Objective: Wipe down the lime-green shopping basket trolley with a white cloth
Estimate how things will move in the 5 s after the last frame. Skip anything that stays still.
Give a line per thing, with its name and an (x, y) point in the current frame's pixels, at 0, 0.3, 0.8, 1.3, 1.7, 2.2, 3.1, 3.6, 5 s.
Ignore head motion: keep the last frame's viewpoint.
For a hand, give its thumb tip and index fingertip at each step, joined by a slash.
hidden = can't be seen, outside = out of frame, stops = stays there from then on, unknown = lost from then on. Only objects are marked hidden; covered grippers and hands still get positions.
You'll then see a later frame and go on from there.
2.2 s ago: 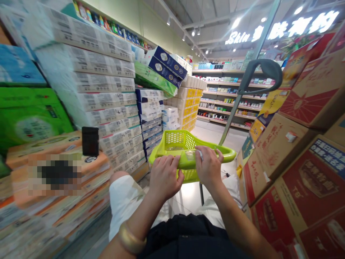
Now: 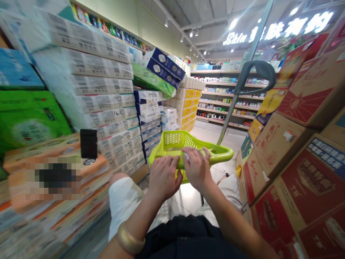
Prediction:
small white cloth: (187, 156) (200, 152) (205, 151) (210, 151) (206, 151) (213, 154) (204, 154) (207, 154) (197, 156)
left hand: (179, 170)/(179, 159) (179, 170)/(180, 158) (176, 169)/(177, 158) (175, 170)/(177, 158) (173, 170)/(175, 158) (167, 162)/(167, 147) (188, 171)/(192, 152) (185, 173)/(190, 152) (186, 174)/(190, 152)
right hand: (185, 155)/(181, 151) (198, 150)/(194, 147) (202, 149)/(198, 147) (207, 149)/(202, 147) (203, 149)/(199, 147) (211, 151)/(207, 150) (203, 152)/(198, 150) (205, 152)/(200, 150) (197, 155)/(192, 152)

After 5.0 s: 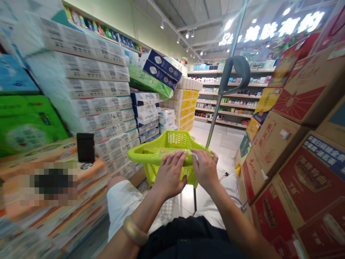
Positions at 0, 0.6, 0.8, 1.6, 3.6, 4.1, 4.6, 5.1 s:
lime-green shopping basket trolley: (173, 152) (173, 152) (173, 151) (177, 157) (174, 153) (174, 152) (178, 155) (179, 159)
small white cloth: (195, 156) (207, 154) (211, 153) (196, 165) hidden (189, 155) (190, 130) (191, 111)
left hand: (184, 175)/(188, 153) (184, 175)/(187, 153) (183, 175)/(187, 154) (166, 159)/(169, 153) (188, 162)/(189, 140) (182, 164)/(187, 140) (179, 162)/(175, 138) (185, 142)/(182, 130)
right hand: (195, 155)/(190, 152) (204, 152)/(201, 150) (209, 152)/(205, 151) (196, 165)/(191, 161) unknown

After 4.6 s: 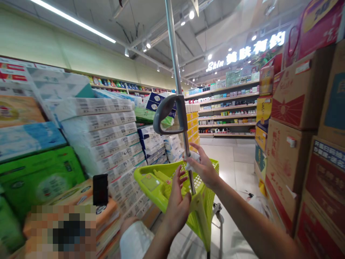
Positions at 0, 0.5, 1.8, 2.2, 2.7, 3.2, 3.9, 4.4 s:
lime-green shopping basket trolley: (186, 186) (187, 191) (192, 188) (188, 191) (182, 195) (181, 199) (175, 204) (177, 199)
small white cloth: (192, 159) (188, 142) (183, 97) (158, 114) (161, 115) (153, 127) (175, 127) (179, 134)
left hand: (188, 193)/(180, 168) (189, 172)/(186, 159) (160, 134)/(160, 124) (158, 135)/(160, 126) (161, 141)/(161, 123) (162, 140)/(163, 125) (159, 143)/(167, 125) (171, 132)/(167, 124)
right hand: (187, 157)/(188, 145) (183, 141)/(183, 127) (179, 103)/(184, 82) (165, 112)/(151, 113) (166, 114)/(153, 116) (166, 137)/(148, 142) (179, 130)/(161, 125) (177, 134)/(163, 129)

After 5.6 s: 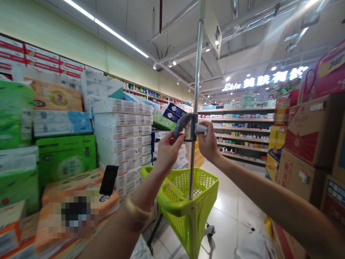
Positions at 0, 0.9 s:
small white cloth: (201, 129) (196, 172)
right hand: (200, 133)/(200, 127) (194, 177)/(194, 168)

